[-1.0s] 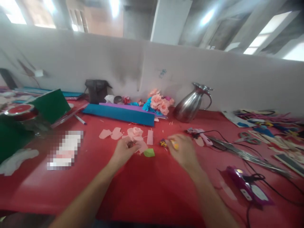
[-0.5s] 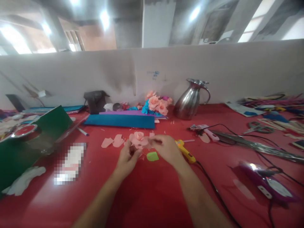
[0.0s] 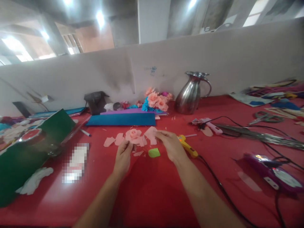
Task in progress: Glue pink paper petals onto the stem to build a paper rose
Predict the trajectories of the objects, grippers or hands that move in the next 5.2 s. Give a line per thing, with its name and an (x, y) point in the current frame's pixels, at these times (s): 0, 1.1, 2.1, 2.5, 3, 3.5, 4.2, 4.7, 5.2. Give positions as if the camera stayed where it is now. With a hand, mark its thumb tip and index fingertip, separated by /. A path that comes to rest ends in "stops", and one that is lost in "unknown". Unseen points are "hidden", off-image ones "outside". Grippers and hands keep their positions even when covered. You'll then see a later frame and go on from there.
pink paper petal: (151, 134) (147, 136) (142, 135) (142, 136) (142, 135) hidden hidden hidden hidden
left hand: (133, 141)/(135, 143) (137, 144)/(137, 143) (137, 140)/(137, 138) (137, 141)/(137, 138) (138, 143)/(138, 139) (137, 143)/(137, 141) (137, 142)/(138, 140) (138, 143)/(140, 141) (140, 145)/(141, 141)
right hand: (153, 132)/(152, 133) (150, 133)/(151, 137) (145, 135)/(143, 136) (143, 135)/(140, 137) (142, 136)/(138, 140) (139, 138)/(136, 141) (138, 141)/(136, 139) (137, 140)/(136, 140) (137, 143)/(137, 144)

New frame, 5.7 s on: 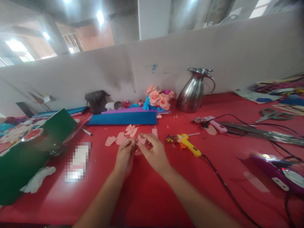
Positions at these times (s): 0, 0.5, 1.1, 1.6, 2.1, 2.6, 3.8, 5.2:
pink paper rose: (132, 132) (134, 135) (137, 136) (131, 133) (134, 132) (133, 136) (136, 141) (137, 132)
left hand: (137, 140)/(137, 141) (139, 143)/(137, 144) (141, 146)/(139, 148) (136, 141)/(135, 142) (135, 140)/(135, 140) (135, 140)/(136, 141) (138, 147)/(138, 142) (135, 139)/(137, 141)
right hand: (140, 142)/(138, 135) (141, 139)/(141, 137) (142, 138)/(145, 138) (136, 145)/(137, 145) (136, 144)/(135, 144) (138, 147)/(135, 147) (143, 148)/(140, 153) (136, 147)/(134, 148)

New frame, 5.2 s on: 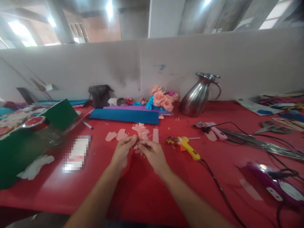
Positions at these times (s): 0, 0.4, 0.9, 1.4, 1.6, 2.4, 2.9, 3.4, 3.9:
pink paper rose: (140, 130) (137, 134) (138, 133) (137, 132) (138, 134) (143, 145) (140, 141) (137, 135) (97, 121)
left hand: (138, 137)/(140, 139) (138, 139)/(137, 140) (136, 138)/(134, 144) (140, 140)/(140, 142) (141, 141)/(141, 144) (146, 148)/(142, 152) (141, 147)/(142, 145) (140, 142)/(139, 143) (104, 126)/(103, 131)
right hand: (138, 145)/(136, 145) (138, 147)/(133, 146) (136, 147)/(133, 147) (137, 147)/(135, 150) (139, 146)/(137, 148) (154, 130)/(147, 138) (156, 129)/(152, 136) (153, 132)/(147, 139) (143, 137)/(140, 143)

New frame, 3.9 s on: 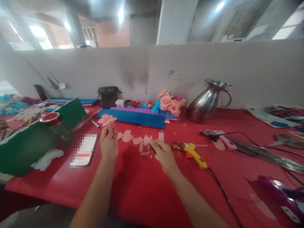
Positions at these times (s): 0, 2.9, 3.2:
pink paper rose: (107, 121) hidden (148, 150)
yellow hot glue gun: (193, 151) (185, 183) (180, 185)
pink paper petal: (148, 141) (151, 173) (151, 173)
right hand: (151, 140)/(147, 145) (183, 188)/(187, 194) (178, 192)/(176, 185)

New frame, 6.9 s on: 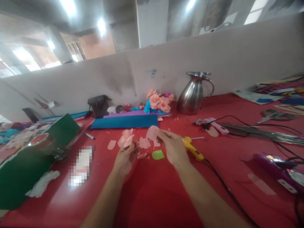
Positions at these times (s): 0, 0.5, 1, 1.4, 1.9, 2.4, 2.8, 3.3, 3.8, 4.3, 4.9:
pink paper rose: (126, 138) (126, 139) (132, 143) (128, 141) (131, 141) (133, 141) (134, 141) (134, 140) (134, 136) (137, 135) (136, 138)
pink paper petal: (152, 132) (145, 131) (141, 134) (139, 135) (139, 136) hidden hidden hidden hidden hidden hidden
left hand: (135, 142)/(134, 142) (135, 141)/(135, 142) (138, 141)/(138, 141) (137, 141)/(134, 135) (138, 143)/(139, 141) stops
right hand: (156, 130)/(154, 130) (149, 128)/(147, 128) (145, 134)/(142, 132) (143, 133)/(140, 133) (141, 136)/(137, 135) (142, 141)/(138, 138) (138, 141)/(135, 136) (137, 143)/(134, 143) (139, 142)/(137, 141) (138, 140)/(139, 141) (140, 145)/(137, 145)

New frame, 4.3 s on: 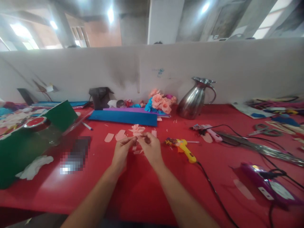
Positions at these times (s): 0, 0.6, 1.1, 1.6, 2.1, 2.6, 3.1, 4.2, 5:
pink paper rose: (137, 131) (137, 133) (135, 134) (138, 136) (144, 131) (141, 133) hidden (138, 131) (138, 137)
left hand: (136, 139)/(138, 137) (137, 140)/(138, 138) (136, 142)/(137, 142) (138, 142)/(139, 142) (110, 144)/(113, 138) (91, 144)/(88, 137) (92, 143)/(89, 135) (141, 135)/(141, 134) (142, 142)/(139, 141)

